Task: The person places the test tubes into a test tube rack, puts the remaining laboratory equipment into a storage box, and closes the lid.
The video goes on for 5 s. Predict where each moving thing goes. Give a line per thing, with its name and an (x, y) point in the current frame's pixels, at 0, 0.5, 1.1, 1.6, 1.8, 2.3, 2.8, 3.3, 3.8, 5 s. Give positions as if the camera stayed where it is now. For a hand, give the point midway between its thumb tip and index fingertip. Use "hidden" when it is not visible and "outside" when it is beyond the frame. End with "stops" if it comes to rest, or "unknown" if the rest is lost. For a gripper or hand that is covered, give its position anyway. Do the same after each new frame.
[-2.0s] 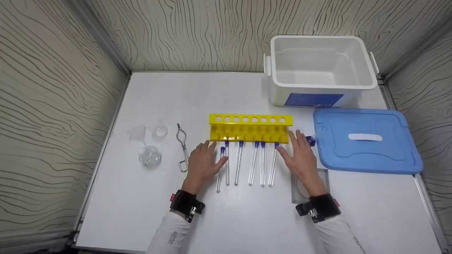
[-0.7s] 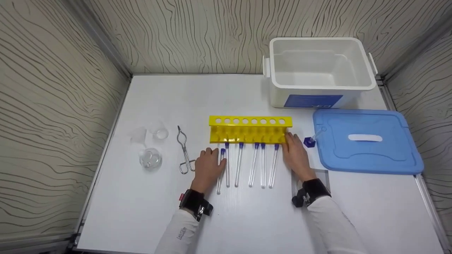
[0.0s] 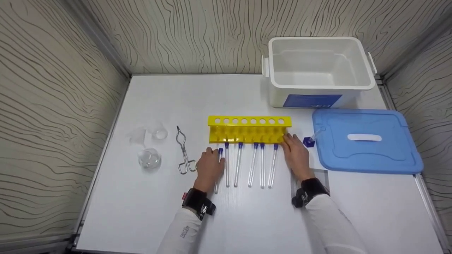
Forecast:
clear test tube with blue cap: (218, 171) (216, 169) (209, 164) (206, 155) (205, 148) (213, 131) (215, 120) (215, 113) (217, 119) (217, 123)
left hand: (226, 161) (223, 163) (219, 158) (216, 148) (215, 142) (222, 125) (223, 116) (222, 110) (224, 116) (223, 121)

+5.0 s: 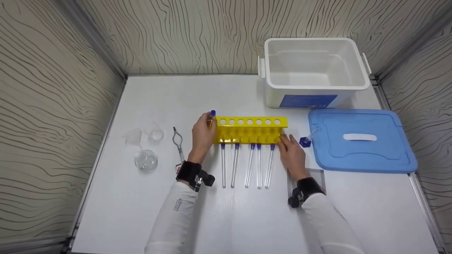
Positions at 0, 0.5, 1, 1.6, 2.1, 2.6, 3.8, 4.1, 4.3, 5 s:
clear test tube with blue cap: (223, 166) (223, 166) (223, 166) (223, 166) (223, 166) (223, 166) (222, 166) (221, 165) (221, 162) (221, 154)
left hand: (220, 122) (215, 118) (215, 125) (219, 141) (224, 151) (226, 153) (230, 157) (230, 156) (230, 153) (231, 147)

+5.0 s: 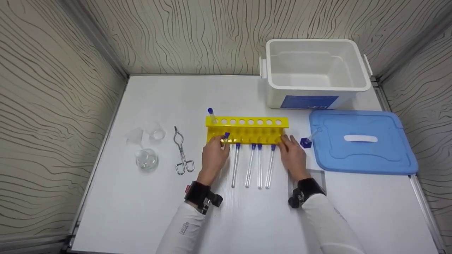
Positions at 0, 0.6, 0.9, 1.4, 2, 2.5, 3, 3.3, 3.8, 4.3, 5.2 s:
clear test tube with blue cap: (222, 154) (224, 142) (222, 132) (220, 119) (222, 117) (223, 121) (223, 125) stops
left hand: (232, 147) (234, 136) (231, 126) (227, 115) (229, 113) (230, 118) (230, 122) (230, 124) (230, 123) (229, 122) (226, 126)

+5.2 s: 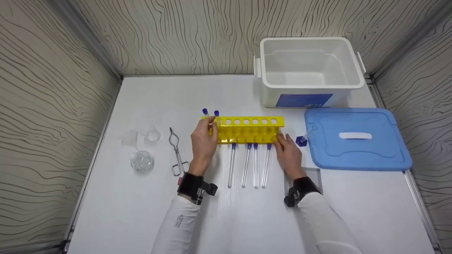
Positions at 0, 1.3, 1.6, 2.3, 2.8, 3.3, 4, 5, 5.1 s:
clear test tube with blue cap: (232, 166) (232, 166) (232, 166) (232, 166) (227, 165) (225, 163) (228, 152) (228, 132) (228, 130)
left hand: (221, 126) (234, 152) (235, 153) (239, 151) (236, 158) (238, 156) (241, 146) (238, 125) (238, 123)

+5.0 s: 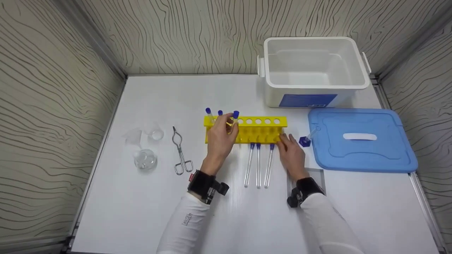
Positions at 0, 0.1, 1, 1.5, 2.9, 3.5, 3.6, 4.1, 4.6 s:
clear test tube with blue cap: (230, 131) (230, 129) (230, 116) (231, 113) (231, 122) stops
left hand: (241, 125) (241, 123) (239, 112) (239, 109) (240, 119) (239, 121) (238, 121) (232, 131) (218, 137)

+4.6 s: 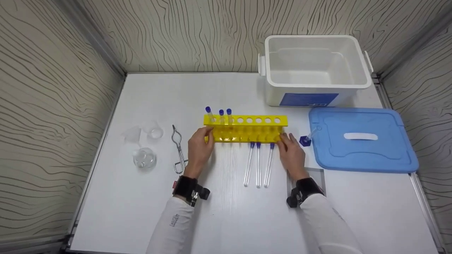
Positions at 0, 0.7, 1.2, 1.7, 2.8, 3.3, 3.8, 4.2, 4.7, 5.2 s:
clear test tube with blue cap: (269, 165) (269, 165) (269, 165) (269, 165) (269, 165) (270, 167) (271, 167) (275, 164) (274, 153) (272, 132)
left hand: (218, 136) (214, 145) (220, 148) stops
right hand: (285, 143) (285, 143) (285, 143) (285, 142) (278, 156) (275, 157) (276, 158) (278, 158) (276, 147) (276, 129)

